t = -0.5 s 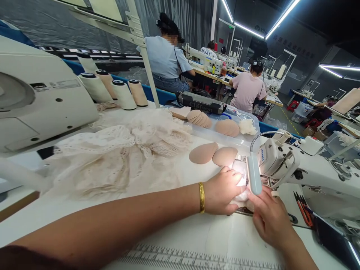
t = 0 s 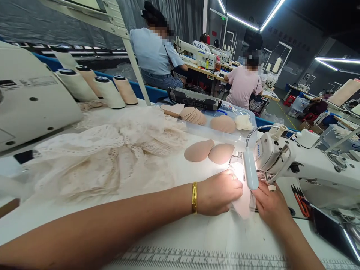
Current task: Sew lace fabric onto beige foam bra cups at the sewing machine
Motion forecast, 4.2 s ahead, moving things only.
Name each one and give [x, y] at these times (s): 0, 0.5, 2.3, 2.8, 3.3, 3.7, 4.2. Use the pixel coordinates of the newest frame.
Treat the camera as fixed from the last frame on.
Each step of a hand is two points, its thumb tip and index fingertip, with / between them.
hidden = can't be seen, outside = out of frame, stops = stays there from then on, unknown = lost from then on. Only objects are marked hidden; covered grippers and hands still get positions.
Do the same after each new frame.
beige foam cup with white lace attached: [242, 197] [241, 190] [240, 182] [238, 167] [239, 163] stops
sheer cream lace piece: hidden hidden hidden hidden [182, 175] [192, 208] [195, 248]
left hand: [228, 199]/[229, 200] [235, 188]/[234, 194] [231, 198]/[231, 204] [236, 184]/[234, 190] [201, 174]/[203, 177] [180, 247]/[193, 244] [174, 238]/[196, 236]
right hand: [260, 194]/[248, 188] [259, 192]/[246, 180] [256, 200]/[247, 202] [256, 194]/[247, 193] [256, 193]/[247, 188] [245, 206]/[237, 206] [205, 259]/[199, 254]

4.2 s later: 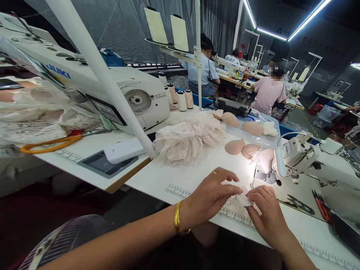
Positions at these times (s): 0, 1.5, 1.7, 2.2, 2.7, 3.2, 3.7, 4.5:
beige foam bra cup: [235, 147] [233, 145] [248, 149] [251, 200] [254, 185] [259, 184] stops
sheer cream lace piece: [241, 201] [244, 195] [244, 196] [251, 200] [255, 185] [259, 185] stops
left hand: [231, 190]/[243, 193] [254, 154]/[256, 153] [250, 143]/[251, 143] [253, 193]/[256, 184] [254, 185]/[255, 180] [253, 180]/[252, 185] [254, 180]/[252, 184] [259, 184]/[254, 185]
right hand: [245, 211]/[241, 206] [261, 174]/[258, 183] [264, 176]/[258, 182] [262, 199]/[265, 187] [273, 191]/[274, 181] [267, 187]/[260, 187] [272, 188]/[262, 186] [272, 190]/[262, 187]

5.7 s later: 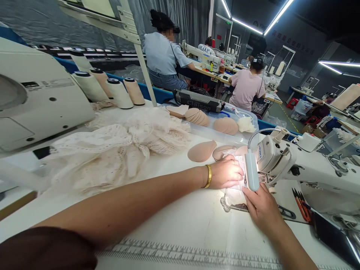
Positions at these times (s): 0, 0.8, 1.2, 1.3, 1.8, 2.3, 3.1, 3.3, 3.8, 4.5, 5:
beige foam bra cup: [236, 180] [220, 210] [202, 236] [197, 239] [202, 244] [211, 234] [220, 223] [220, 224] [224, 215] [239, 205] [241, 203]
sheer cream lace piece: [235, 191] [197, 199] [196, 224] [198, 221] [206, 233] [216, 225] [219, 217] [219, 218] [219, 204] [243, 230] [244, 226]
left hand: [239, 181]/[236, 185] [176, 182]/[186, 171] [188, 231]/[201, 226] [201, 229]/[204, 218] [199, 250]/[217, 214] [205, 224]/[217, 216] [216, 205]/[223, 205] [219, 204]/[223, 198] [219, 221]/[233, 212] [224, 216]/[229, 223] [224, 212]/[231, 217]
right hand: [250, 196]/[241, 193] [231, 207]/[238, 186] [213, 249]/[230, 212] [205, 262]/[216, 226] [232, 230]/[236, 197] [249, 210]/[242, 214] [232, 227]/[248, 197] [241, 220]/[248, 196] [231, 234]/[238, 205] [253, 199]/[242, 198] [256, 197]/[244, 193]

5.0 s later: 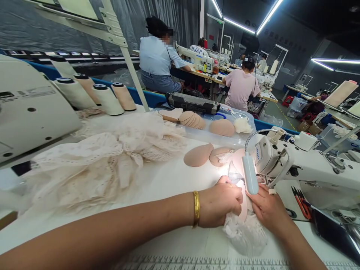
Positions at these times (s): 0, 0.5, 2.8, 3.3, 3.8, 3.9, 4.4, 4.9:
beige foam bra cup: [241, 205] [241, 204] [238, 187] [237, 186] [240, 189] [241, 190] [240, 189] [241, 185]
sheer cream lace piece: [245, 229] [244, 226] [240, 202] [237, 186] [240, 189] [240, 188] [239, 186] [240, 182]
right hand: [256, 198]/[244, 196] [255, 199]/[245, 197] [261, 196]/[253, 188] [258, 195]/[252, 196] [261, 208]/[254, 214] [258, 201]/[250, 202] [253, 194]/[246, 188] [255, 191]/[247, 181]

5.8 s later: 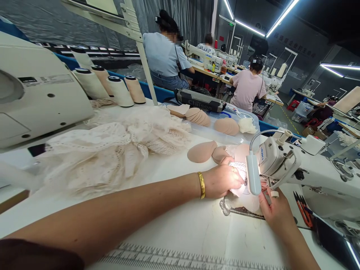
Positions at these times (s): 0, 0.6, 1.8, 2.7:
beige foam bra cup: [242, 186] [242, 186] [240, 184] [240, 168]
sheer cream lace piece: [241, 181] [240, 181] [238, 180] [239, 167]
left hand: [227, 186]/[234, 192] [225, 188]/[235, 194] [232, 196]/[229, 201] [240, 186]/[236, 188]
right hand: [261, 192]/[257, 185] [261, 192]/[257, 185] [252, 206]/[245, 205] [253, 195]/[247, 191]

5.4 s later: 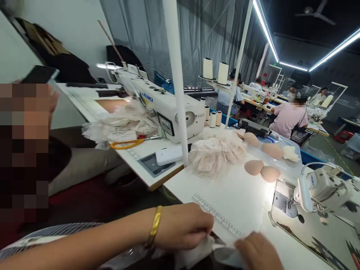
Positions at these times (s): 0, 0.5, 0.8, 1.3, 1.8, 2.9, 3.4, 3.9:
black thread snips: [326, 254] [326, 254] [326, 254] [304, 238] [280, 224] [332, 244] stops
sheer cream lace piece: hidden [218, 149] [216, 139] [238, 215] [235, 218] [257, 219] [260, 217] [259, 212]
left hand: [197, 236]/[203, 244] [230, 151]/[230, 145] [224, 120]/[224, 123] [263, 206]/[272, 195] [254, 210]/[272, 192] [262, 199]/[262, 201] [270, 196]/[267, 196] [273, 173]/[271, 175]

